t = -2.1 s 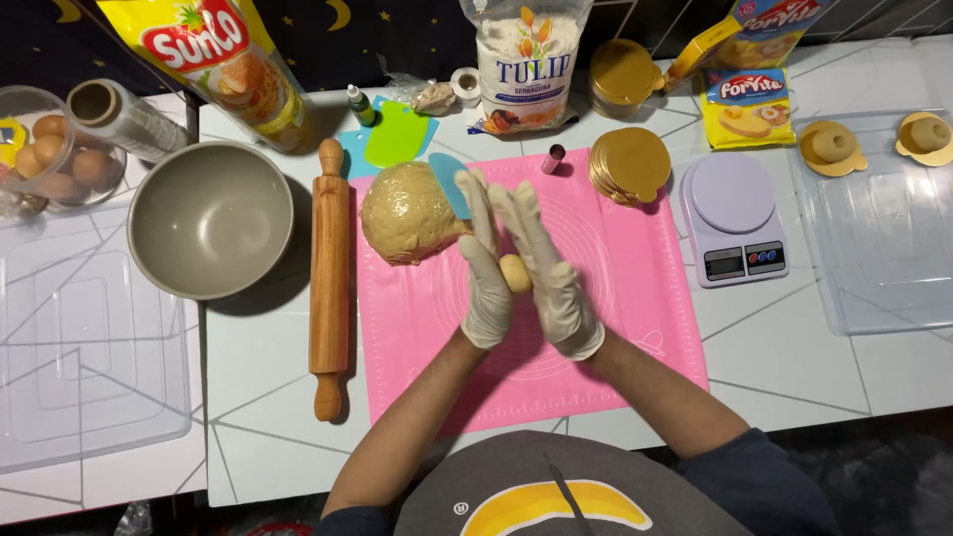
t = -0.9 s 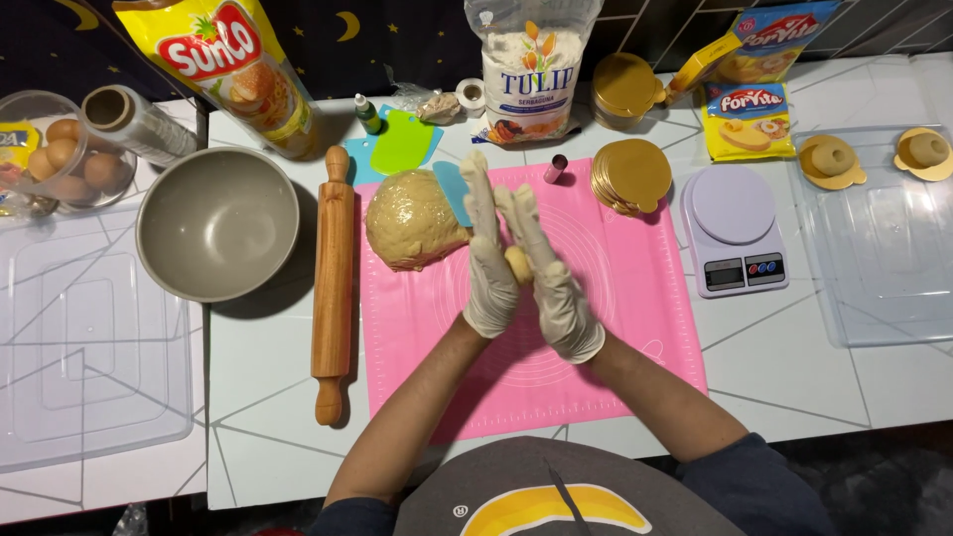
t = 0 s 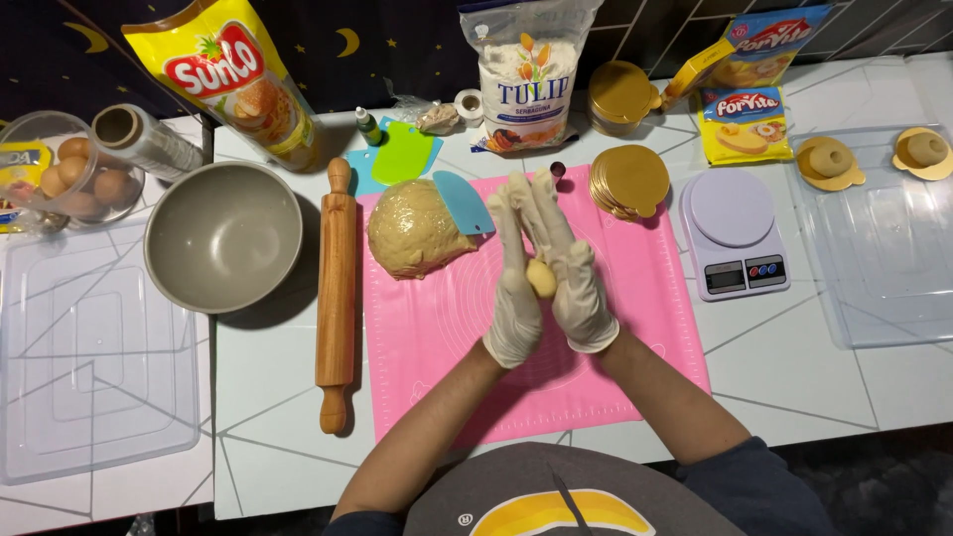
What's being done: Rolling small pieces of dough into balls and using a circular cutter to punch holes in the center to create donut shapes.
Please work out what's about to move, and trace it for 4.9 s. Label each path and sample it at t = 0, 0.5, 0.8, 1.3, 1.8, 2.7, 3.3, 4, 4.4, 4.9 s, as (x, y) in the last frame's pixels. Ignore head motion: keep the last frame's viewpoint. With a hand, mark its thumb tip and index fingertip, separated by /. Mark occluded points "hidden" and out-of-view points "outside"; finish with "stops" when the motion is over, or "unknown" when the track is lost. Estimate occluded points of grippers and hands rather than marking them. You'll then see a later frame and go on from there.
small piece of dough: (541, 278) (531, 282) (532, 284) (538, 290) (513, 286) (511, 285) (498, 271) (521, 285) (519, 300) (526, 289)
left hand: (518, 247)/(499, 197) (490, 229)/(458, 165) (473, 231)/(453, 165) (539, 262)/(501, 206) (499, 241)/(454, 184) (465, 269)/(461, 197) (480, 259)/(498, 239) (510, 275)/(511, 245) (503, 270)/(511, 253) (550, 311)/(505, 242)
right hand: (529, 261)/(517, 203) (543, 239)/(521, 188) (581, 254)/(534, 192) (542, 276)/(516, 216) (516, 281)/(498, 234) (563, 270)/(514, 225) (497, 297)/(501, 256) (508, 306)/(522, 253) (499, 318)/(506, 268) (507, 310)/(522, 262)

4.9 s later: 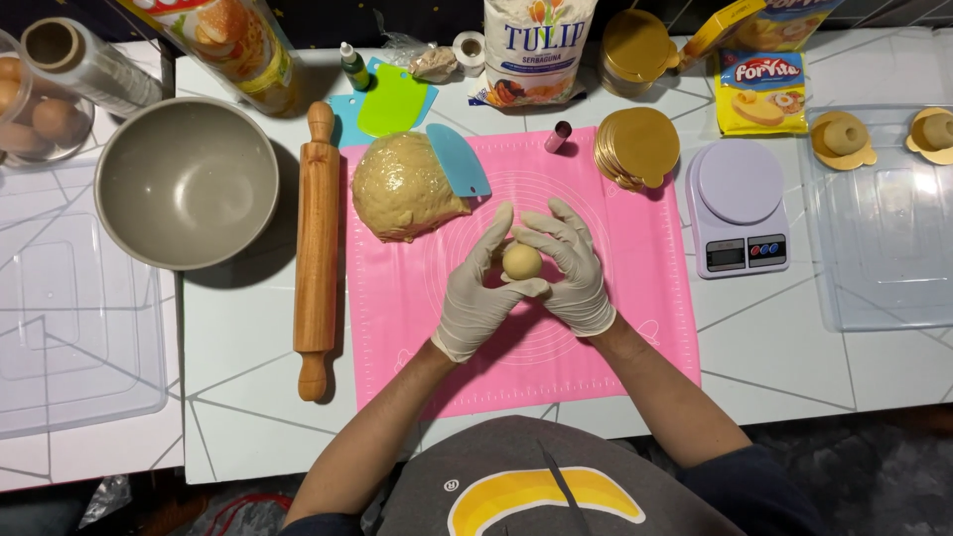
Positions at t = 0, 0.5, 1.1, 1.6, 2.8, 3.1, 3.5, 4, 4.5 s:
small piece of dough: (521, 261) (516, 265) (517, 273) (504, 266) (511, 245) (494, 251) (502, 258) (523, 265) (521, 262)
left hand: (546, 285)/(501, 209) (560, 285)/(508, 212) (513, 222)/(468, 167) (459, 203)/(483, 169) (474, 203)/(501, 176) (488, 205)/(521, 194) (475, 216)/(507, 196) (469, 240)/(483, 223) (517, 272)/(512, 237)
right hand: (500, 283)/(518, 232) (505, 283)/(521, 239) (543, 259)/(500, 195) (519, 258)/(489, 190) (530, 231)/(502, 164) (550, 251)/(517, 208) (483, 277)/(490, 228) (513, 281)/(507, 245) (522, 277)/(522, 242)

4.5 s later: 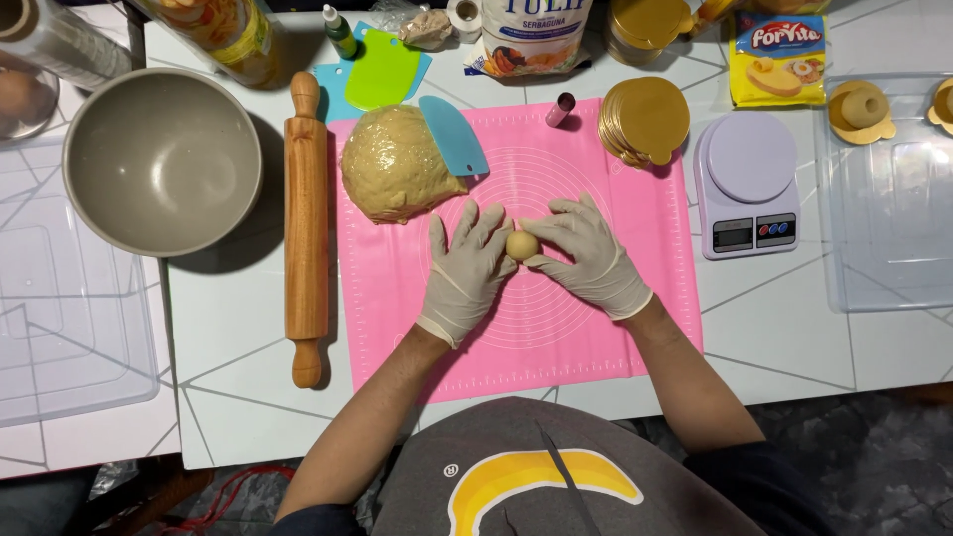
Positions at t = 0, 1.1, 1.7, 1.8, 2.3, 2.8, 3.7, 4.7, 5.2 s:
left hand: (517, 256)/(512, 220) (551, 295)/(533, 227) (509, 275)/(494, 216) (496, 271)/(491, 215) (486, 265)/(490, 213) (550, 288)/(540, 229) (553, 289)/(538, 224) (478, 259)/(486, 207) (476, 263)/(486, 208)
right hand: (522, 262)/(522, 225) (565, 230)/(556, 215) (510, 282)/(503, 235) (512, 280)/(503, 233) (560, 244)/(550, 195) (586, 231)/(567, 191) (602, 223)/(569, 192) (498, 281)/(493, 236) (505, 284)/(491, 239)

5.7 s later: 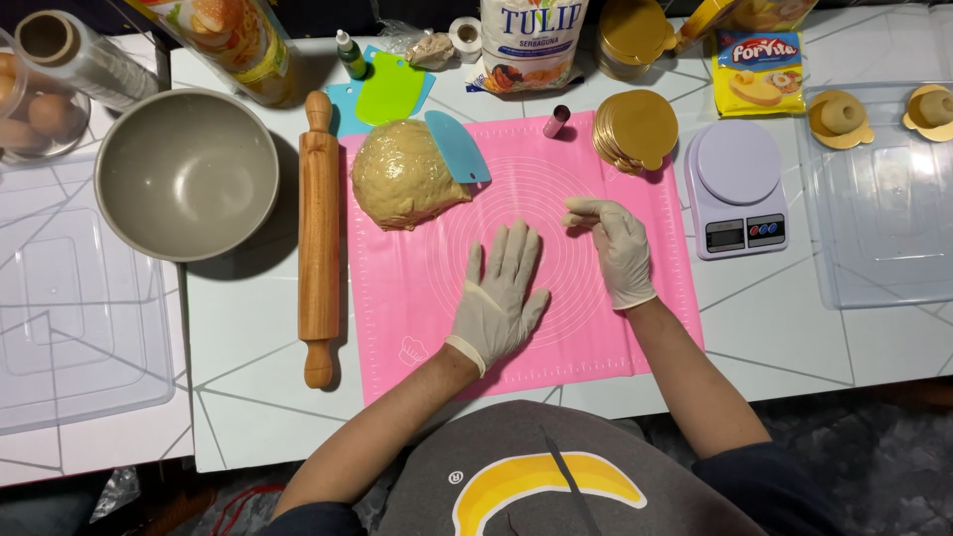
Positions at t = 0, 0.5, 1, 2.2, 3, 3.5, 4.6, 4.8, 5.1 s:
left hand: (548, 292)/(538, 233) (551, 294)/(534, 231) (516, 284)/(493, 220) (553, 291)/(538, 231) (565, 294)/(538, 229) (554, 281)/(527, 220) (503, 269)/(481, 220) (516, 280)/(492, 228) (521, 282)/(493, 232)
right hand: (595, 220)/(572, 201) (597, 237)/(570, 221) (524, 279)/(503, 238) (550, 256)/(551, 214) (562, 242)/(555, 210) (564, 244)/(556, 211) (539, 245)/(530, 206) (526, 278)/(533, 226) (526, 278)/(534, 228)

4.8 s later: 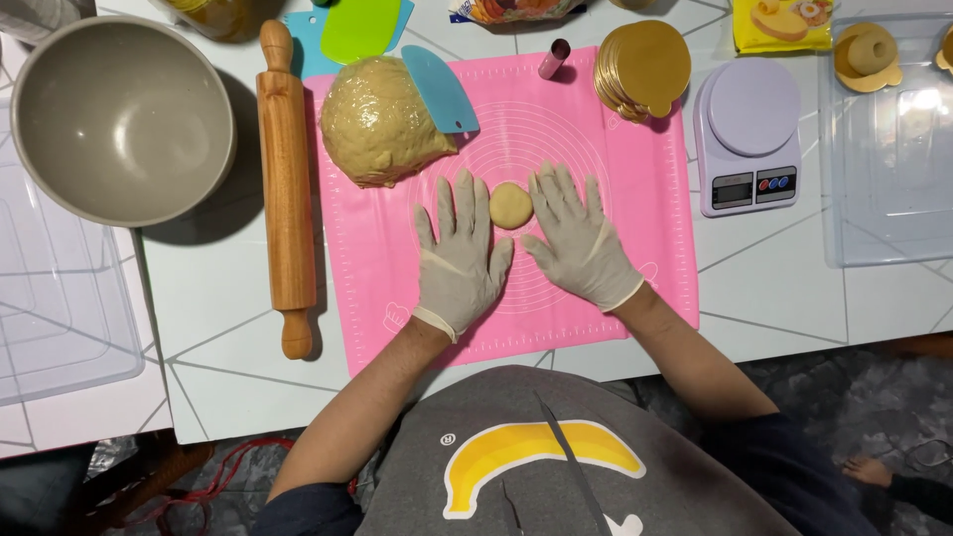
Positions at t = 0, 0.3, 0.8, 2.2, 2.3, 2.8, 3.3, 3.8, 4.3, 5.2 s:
left hand: (509, 240)/(481, 183) (513, 242)/(483, 187) (518, 233)/(501, 168) (556, 248)/(526, 180) (557, 254)/(530, 183) (541, 250)/(510, 177) (497, 239)/(473, 176) (494, 239)/(472, 178) (525, 258)/(482, 196) (521, 253)/(499, 205)
right hand: (519, 238)/(527, 180) (519, 238)/(528, 183) (542, 201)/(511, 175) (557, 183)/(543, 146) (556, 183)/(542, 147) (560, 185)/(541, 147) (510, 241)/(496, 193) (501, 244)/(486, 202) (534, 234)/(530, 184) (542, 221)/(535, 175)

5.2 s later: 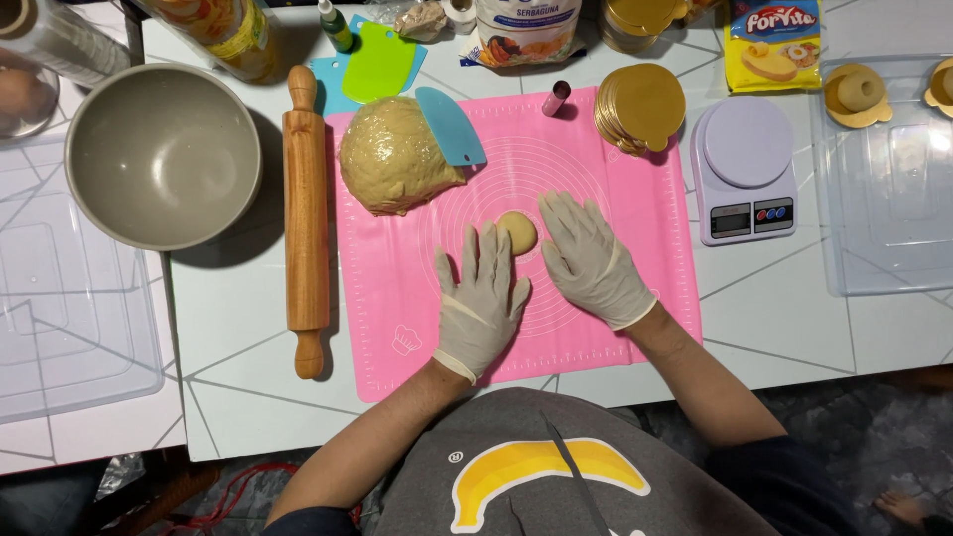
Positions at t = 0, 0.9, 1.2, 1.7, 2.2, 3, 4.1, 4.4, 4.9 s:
left hand: (526, 279)/(505, 233) (530, 274)/(498, 228) (529, 277)/(490, 232) (528, 278)/(487, 224) (502, 274)/(479, 222) (552, 286)/(537, 219) (528, 262)/(512, 195) (524, 264)/(514, 203) (532, 259)/(523, 196)
right hand: (546, 248)/(539, 205) (540, 245)/(530, 207) (533, 251)/(526, 212) (519, 266)/(515, 220) (506, 276)/(494, 234) (601, 210)/(566, 186) (539, 232)/(517, 201) (535, 248)/(515, 209) (546, 233)/(530, 199)

